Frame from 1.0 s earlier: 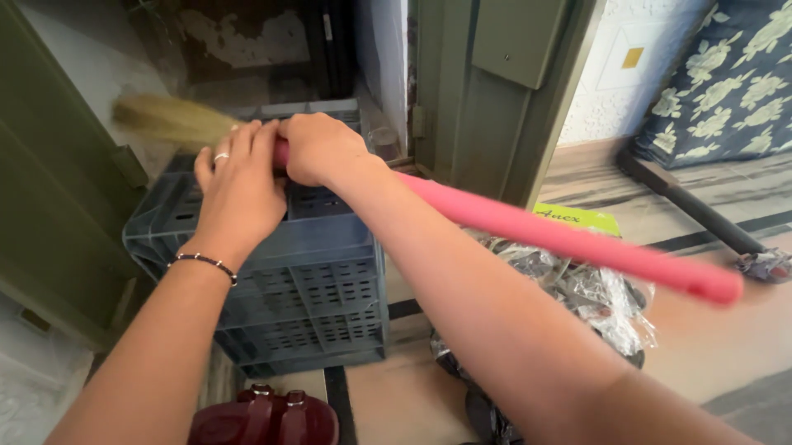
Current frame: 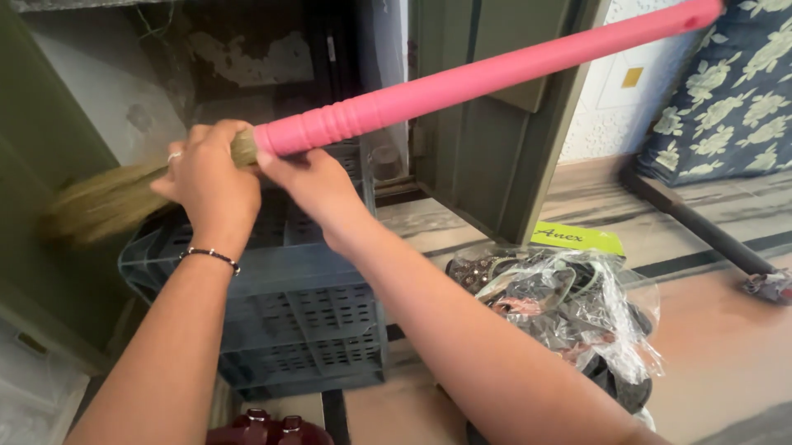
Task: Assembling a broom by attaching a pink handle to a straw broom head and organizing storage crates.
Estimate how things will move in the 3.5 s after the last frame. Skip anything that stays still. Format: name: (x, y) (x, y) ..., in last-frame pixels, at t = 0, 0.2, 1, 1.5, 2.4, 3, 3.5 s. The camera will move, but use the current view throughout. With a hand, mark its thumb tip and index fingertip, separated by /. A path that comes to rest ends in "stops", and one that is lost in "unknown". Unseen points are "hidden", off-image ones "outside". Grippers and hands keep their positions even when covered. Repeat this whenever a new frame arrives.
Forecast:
straw broom with pink handle: (377, 110) (388, 102) outside outside outside outside outside
left hand: (248, 166)/(247, 133) (269, 163)/(264, 125) (271, 157)/(225, 83) (320, 166)/(263, 74) (307, 116)/(274, 42) (326, 148)/(292, 66) (324, 134)/(275, 57)
right hand: (265, 159)/(276, 158) (271, 127)/(288, 126) (288, 6)/outside (330, 15)/outside outside outside outside

